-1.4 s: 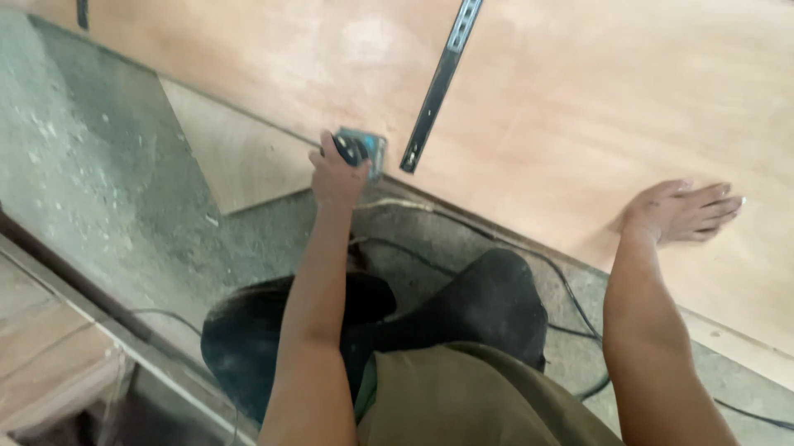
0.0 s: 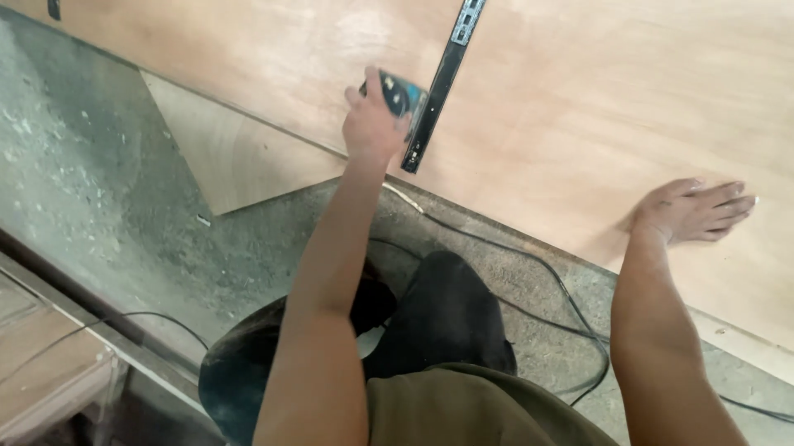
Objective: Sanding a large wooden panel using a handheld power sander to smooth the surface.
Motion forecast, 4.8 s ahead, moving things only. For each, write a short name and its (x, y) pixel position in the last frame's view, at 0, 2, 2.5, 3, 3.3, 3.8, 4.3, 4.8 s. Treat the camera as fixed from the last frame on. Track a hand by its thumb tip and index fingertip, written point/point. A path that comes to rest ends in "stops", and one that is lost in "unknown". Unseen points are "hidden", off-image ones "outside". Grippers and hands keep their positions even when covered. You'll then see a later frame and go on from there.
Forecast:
teal and black power sander: (397, 99) (279, 109) (360, 128) (271, 125) (219, 106) (302, 134) (274, 124) (335, 159)
left hand: (405, 114)/(372, 66) (295, 118)/(249, 93) (376, 144)/(371, 124) (191, 139)/(154, 108) (127, 129)/(118, 114) (222, 135)/(168, 106) (197, 131)/(177, 112) (232, 135)/(177, 107)
right hand: (708, 180)/(746, 183) (569, 125)/(580, 112) (311, 138)/(344, 110) (274, 128)/(274, 99) (218, 113)/(224, 85) (302, 143)/(312, 122) (274, 133)/(288, 115) (331, 166)/(350, 155)

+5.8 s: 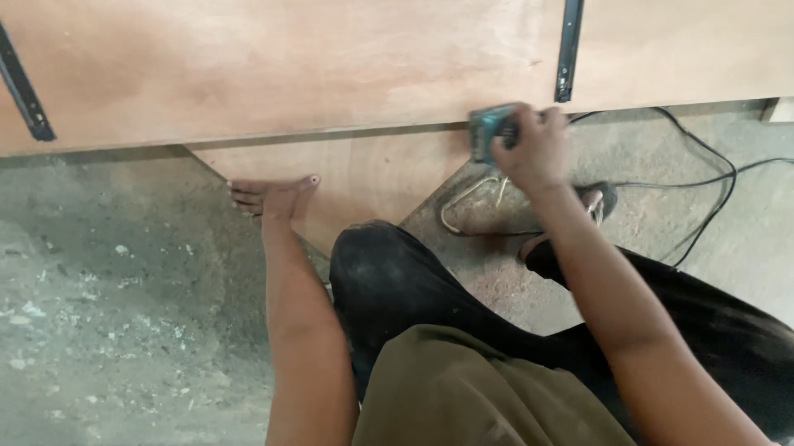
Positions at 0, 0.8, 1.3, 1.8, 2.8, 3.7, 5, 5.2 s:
teal and black power sander: (495, 130) (513, 107) (418, 106) (517, 103) (291, 136) (43, 160) (353, 123) (260, 131)
left hand: (313, 178)/(262, 179) (313, 174)/(234, 190) (315, 171)/(229, 186) (315, 172)/(236, 182) (320, 188)/(231, 190) (239, 223)/(202, 273) (234, 229)/(188, 271) (230, 232)/(186, 274)
right hand: (498, 145)/(515, 118) (515, 112)/(525, 86) (413, 123)/(419, 94) (518, 114)/(532, 84) (300, 164)/(286, 130) (65, 171)/(1, 133) (366, 127)/(349, 109) (272, 137)/(258, 122)

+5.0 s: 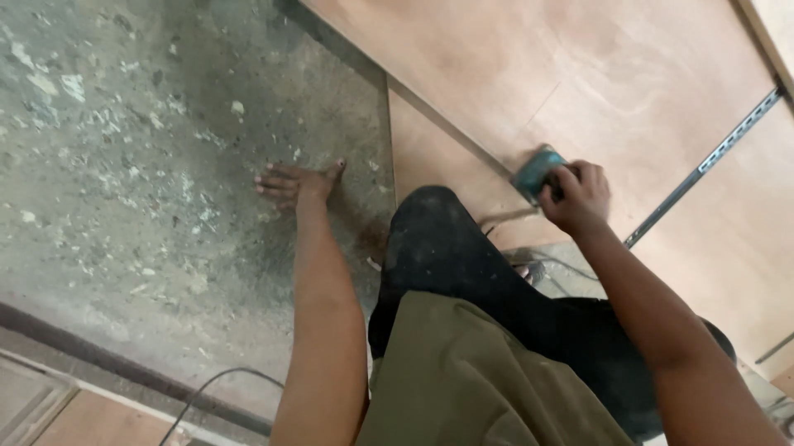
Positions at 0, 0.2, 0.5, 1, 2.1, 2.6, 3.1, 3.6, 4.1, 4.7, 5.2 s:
teal and black power sander: (541, 176) (490, 132) (413, 75) (325, 14) (373, 59) (357, 44) (332, 14) outside (322, 9) (352, 47) (344, 37)
right hand: (545, 184)/(553, 167) (492, 142)/(498, 127) (417, 87)/(422, 67) (329, 1)/outside (378, 68)/(380, 49) (359, 45)/(354, 12) outside outside outside (355, 43)/(358, 20) (349, 41)/(353, 23)

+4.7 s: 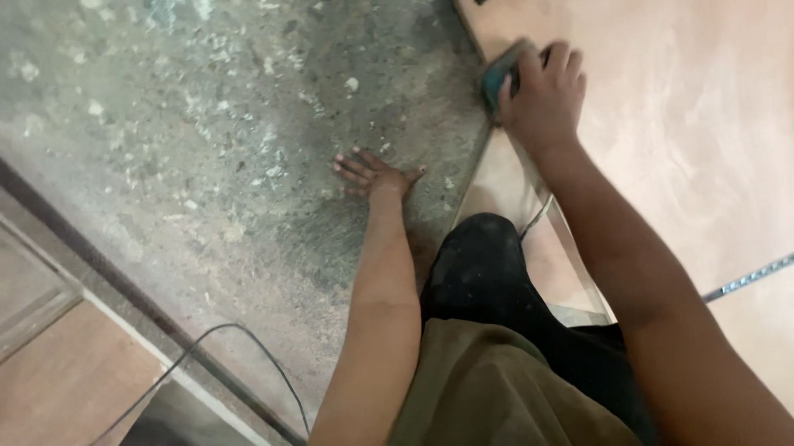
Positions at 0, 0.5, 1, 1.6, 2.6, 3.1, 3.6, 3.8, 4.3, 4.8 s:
teal and black power sander: (506, 77) (503, 64) (545, 161) (567, 187) (558, 183) (605, 253) (557, 138) (565, 174) (565, 177) (507, 43)
right hand: (509, 74)/(527, 55) (503, 69)/(521, 56) (541, 172)/(556, 160) (561, 199)/(574, 187) (551, 194)/(566, 182) (603, 262)/(614, 256) (554, 148)/(567, 137) (564, 183)/(574, 175) (562, 188)/(571, 179) (505, 39)/(519, 20)

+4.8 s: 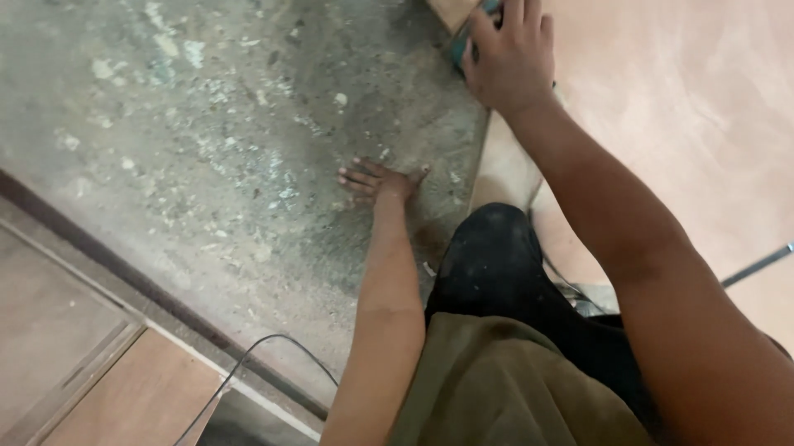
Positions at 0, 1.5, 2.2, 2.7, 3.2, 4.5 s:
teal and black power sander: (473, 37) (626, 197) (546, 116) (624, 214) (659, 274) (647, 244)
black power cord: (564, 282) (564, 282) (533, 291) (690, 381) (672, 418) (641, 424)
left hand: (429, 165)/(352, 164) (600, 240)/(651, 188) (534, 139)/(544, 78) (599, 231)/(645, 200) (640, 287)/(677, 269) (626, 262)/(665, 229)
right hand: (472, 32)/(479, 13) (612, 196)/(615, 191) (496, 210)/(497, 210) (692, 404)/(672, 398) (677, 429)/(663, 414) outside

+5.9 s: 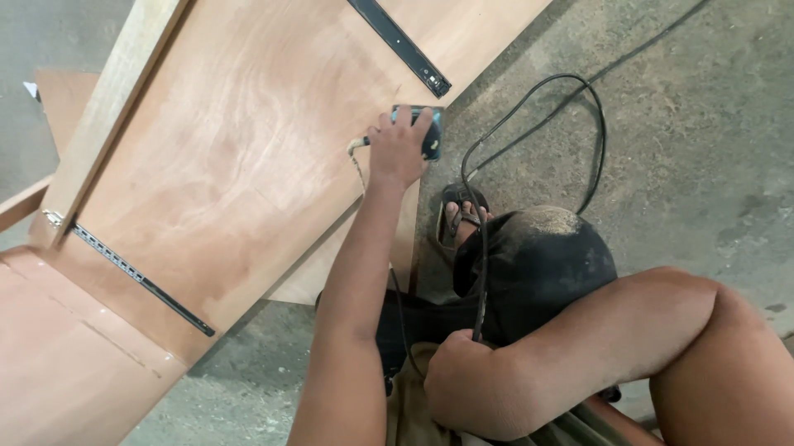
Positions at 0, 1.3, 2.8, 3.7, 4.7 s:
teal and black power sander: (418, 131) (424, 133) (255, 273) (408, 98) (351, 128)
black power cord: (483, 273) (486, 276) (445, 264) (496, 258) outside
left hand: (429, 156)/(429, 115) (437, 155)/(435, 112) (272, 283)/(231, 274) (412, 112)/(386, 84) (383, 142)/(332, 116)
right hand: (449, 411)/(447, 394) (452, 417)/(449, 396) (448, 369)/(423, 355) (477, 371)/(460, 360) outside

